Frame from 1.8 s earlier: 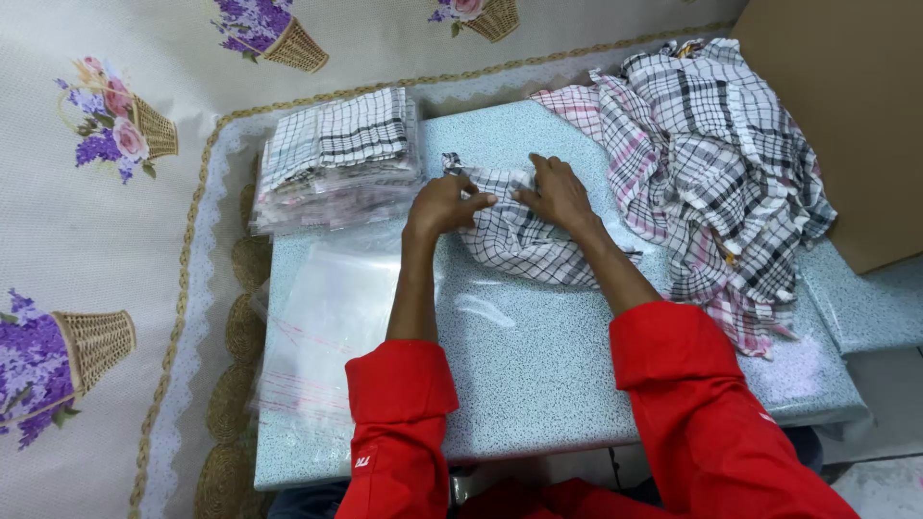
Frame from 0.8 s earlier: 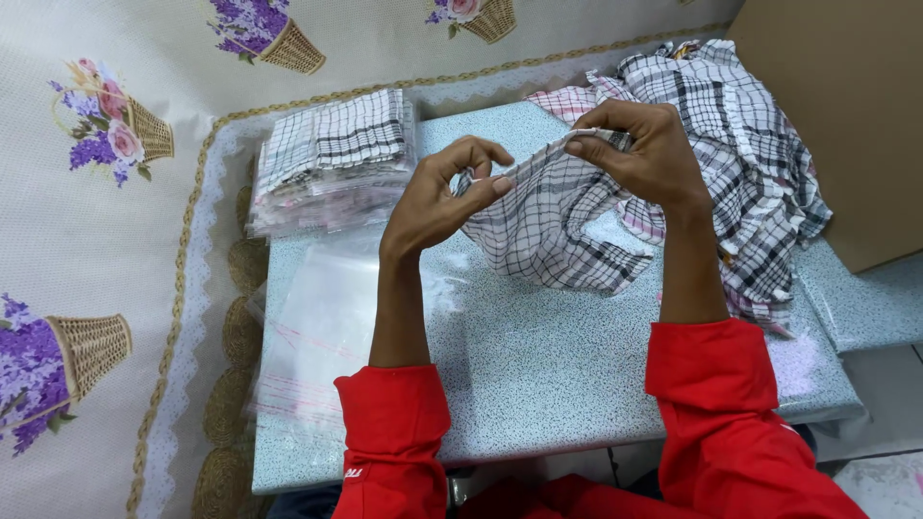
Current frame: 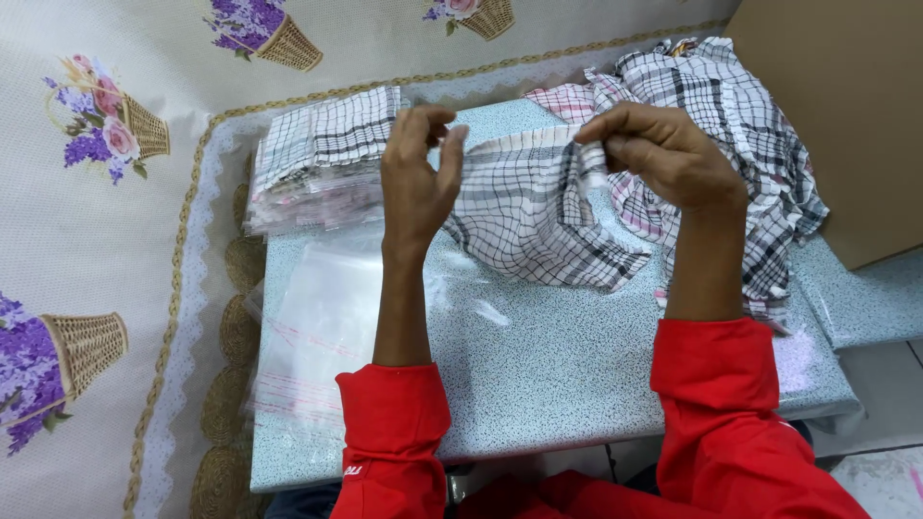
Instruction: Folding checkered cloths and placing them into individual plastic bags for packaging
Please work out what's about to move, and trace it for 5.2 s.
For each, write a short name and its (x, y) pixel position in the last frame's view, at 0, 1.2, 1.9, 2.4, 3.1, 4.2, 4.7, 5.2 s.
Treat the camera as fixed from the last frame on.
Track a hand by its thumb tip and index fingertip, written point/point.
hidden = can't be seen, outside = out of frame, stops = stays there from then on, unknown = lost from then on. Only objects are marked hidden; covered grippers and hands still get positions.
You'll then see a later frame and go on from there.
black and white checkered cloth: (526, 209) (481, 187) (503, 204) (487, 190) (500, 185) (552, 248) (529, 258) (530, 275)
left hand: (457, 125)/(453, 119) (350, 114)/(353, 114) (341, 110)/(343, 114) (327, 110)/(330, 114) (335, 111)/(334, 113) (357, 172)/(358, 168) (428, 156)/(427, 163) (512, 166)/(510, 165)
right hand: (613, 146)/(591, 137) (562, 163)/(563, 159) (604, 158)/(580, 110) (632, 127)/(633, 99) (659, 111)/(688, 88) (782, 124)/(794, 103) (615, 143)/(619, 121) (538, 169)/(518, 158)

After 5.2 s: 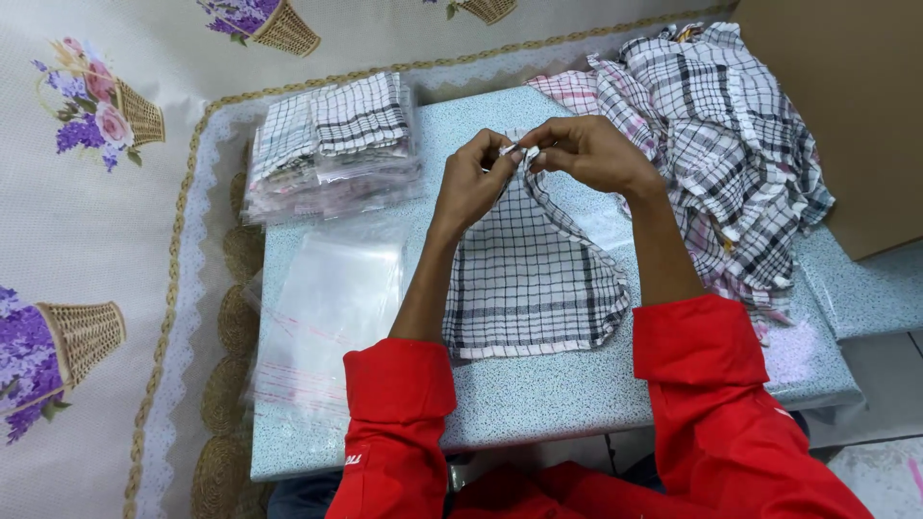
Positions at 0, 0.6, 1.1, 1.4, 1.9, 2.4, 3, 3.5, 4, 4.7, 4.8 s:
black and white checkered cloth: (531, 267) (532, 266) (529, 268) (539, 266) (557, 255) (571, 159) (601, 147) (605, 148) (609, 160) (607, 178) (600, 177)
left hand: (514, 155)/(511, 154) (516, 147)/(524, 154) (512, 154)/(507, 137) (524, 180)/(526, 168) (596, 190)/(550, 183) (516, 193)/(520, 186) (502, 193)/(473, 191) (513, 205)/(487, 193) (492, 184)/(500, 183) (599, 211)/(584, 179) (614, 218)/(591, 174)
right hand: (539, 158)/(519, 148) (523, 161)/(518, 138) (517, 156)/(508, 125) (541, 123)/(543, 115) (554, 109)/(558, 102) (654, 54)/(661, 54) (735, 47)/(748, 46) (746, 54)/(748, 49) (741, 57)/(742, 54) (652, 98)/(649, 90) (627, 118)/(622, 108)

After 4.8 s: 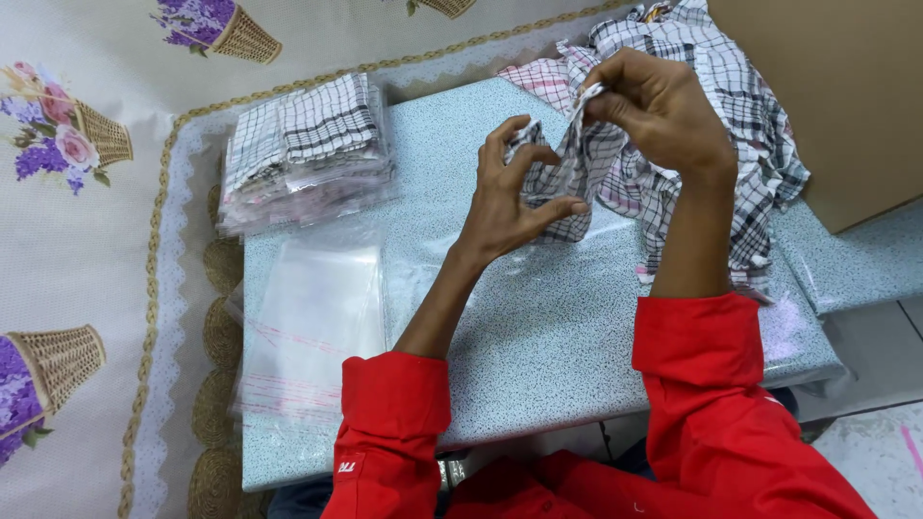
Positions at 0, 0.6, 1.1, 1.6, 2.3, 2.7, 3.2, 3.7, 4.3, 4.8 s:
black and white checkered cloth: (567, 167) (566, 160) (565, 170) (584, 173) (576, 160) (603, 164) (604, 137) (590, 137) (637, 208) (506, 236)
left hand: (583, 208)/(560, 165) (542, 176)/(544, 163) (574, 206)/(562, 175) (581, 220)/(559, 221) (583, 232)/(552, 227) (568, 262)/(552, 254) (498, 208)/(479, 202) (476, 175)/(441, 191) (554, 281)/(534, 269) (491, 306)/(478, 282)
right hand: (590, 105)/(583, 95) (603, 92)/(603, 79) (601, 108)/(597, 95) (625, 90)/(626, 80) (624, 73)/(629, 64) (669, 32)/(675, 30) outside/(742, 6) (738, 8)/(739, 14) outside (515, 141)/(519, 141)

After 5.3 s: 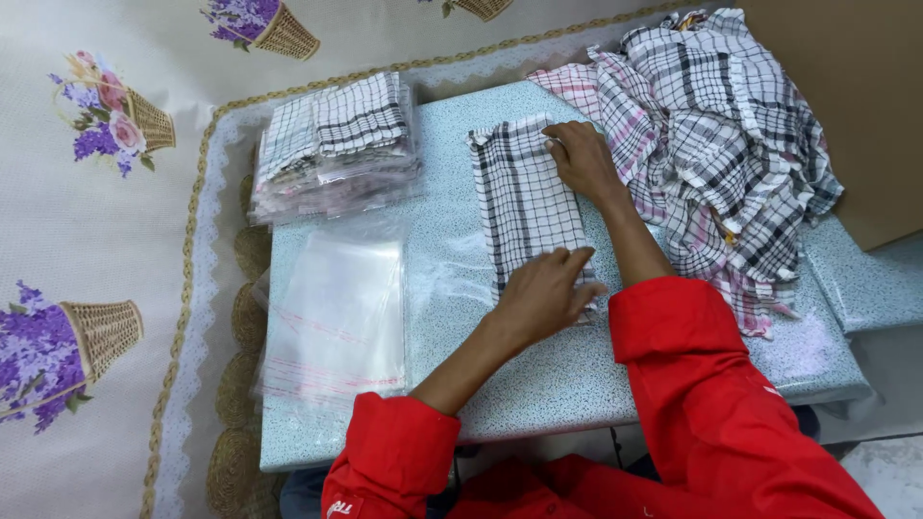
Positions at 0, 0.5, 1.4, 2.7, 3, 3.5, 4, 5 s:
black and white checkered cloth: (529, 209) (559, 311) (542, 281) (532, 251) (533, 251) (534, 251) (537, 260) (529, 249)
left hand: (603, 288)/(591, 254) (548, 225)/(551, 207) (483, 188)/(480, 181) (467, 186)/(476, 178) (471, 193)/(481, 192) (496, 179)/(492, 158) (506, 195)/(499, 164) (479, 180)/(479, 175)
right hand: (550, 143)/(544, 133) (559, 148)/(561, 134) (555, 178)/(549, 155) (549, 163)/(544, 154) (558, 165)/(543, 170) (537, 137)/(546, 148) (511, 182)/(513, 162) (554, 169)/(551, 163)

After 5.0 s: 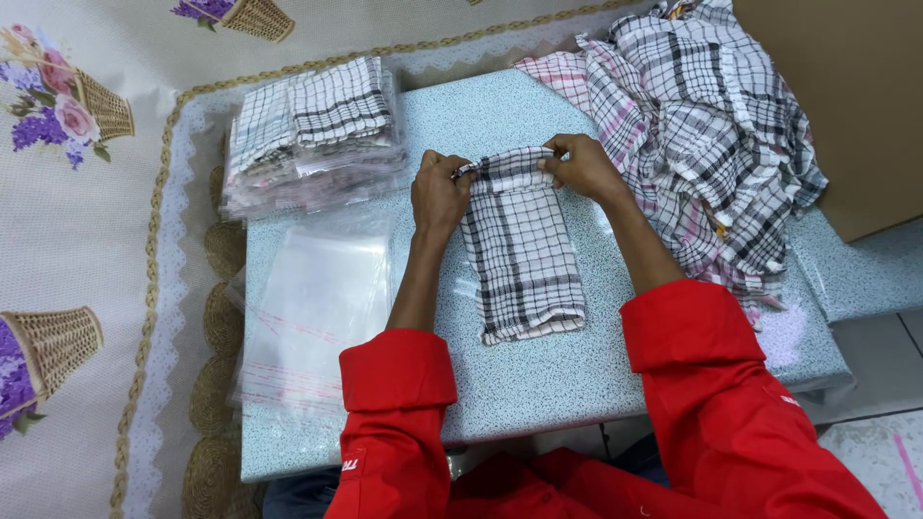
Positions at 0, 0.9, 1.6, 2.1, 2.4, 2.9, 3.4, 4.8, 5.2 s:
black and white checkered cloth: (521, 245) (508, 204) (504, 178) (502, 171) (502, 172) (504, 174) (506, 179) (516, 179) (517, 188)
left hand: (469, 174)/(469, 169) (472, 178)/(477, 172) (468, 174)/(471, 167) (471, 187)/(474, 174) (471, 190)/(474, 179) (470, 196)/(470, 187) (494, 175)/(468, 194) (538, 213)/(531, 205) (537, 219)/(533, 213)
right hand: (546, 163)/(542, 156) (541, 147)/(535, 139) (539, 157)/(531, 153) (542, 169)/(539, 160) (544, 186)/(540, 172) (544, 202)/(534, 191) (529, 189)/(534, 198) (521, 142)/(518, 138) (522, 157)/(516, 149)

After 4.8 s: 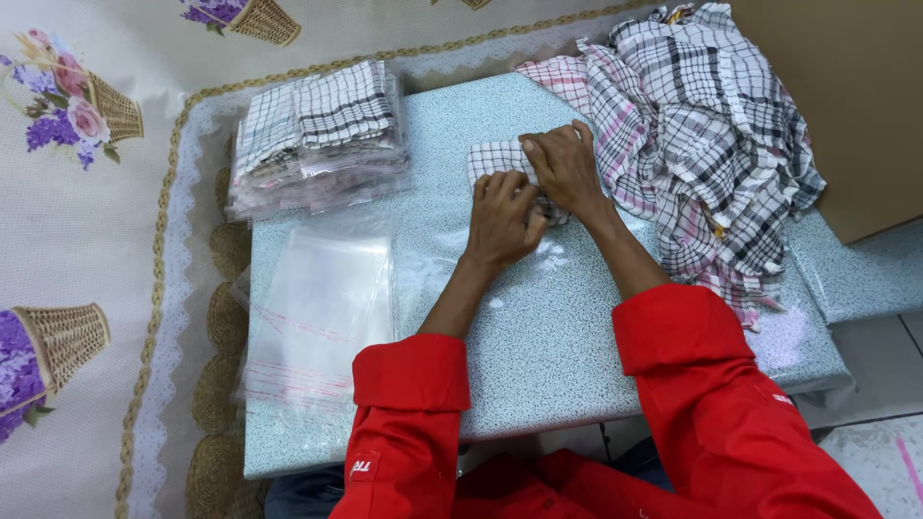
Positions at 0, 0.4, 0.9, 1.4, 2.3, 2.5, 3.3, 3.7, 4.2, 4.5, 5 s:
black and white checkered cloth: (516, 180) (518, 189) (520, 203) (549, 220) (546, 220) (546, 220) (546, 220) (546, 220) (546, 220) (546, 220) (552, 244)
clear plastic bag: (325, 308) (325, 308) (334, 302) (482, 227) (489, 121) (481, 123) (473, 103) (480, 120) (482, 134) (487, 139) (479, 144)
left hand: (538, 214)/(531, 206) (538, 220)/(534, 214) (347, 302)/(326, 296) (477, 233)/(470, 241) (481, 154)/(433, 142) (464, 160)/(434, 134) (476, 150)/(457, 137) (520, 169)/(490, 131) (503, 168)/(497, 150) (469, 162)/(473, 147) (483, 177)/(484, 174)
right hand: (522, 144)/(519, 140) (523, 159)/(517, 151) (515, 179)/(509, 164) (525, 208)/(513, 165) (540, 150)/(527, 120) (537, 152)/(531, 116) (536, 134)/(524, 131) (524, 144)/(514, 141) (530, 139)/(516, 146) (521, 171)/(524, 142) (525, 222)/(512, 216)

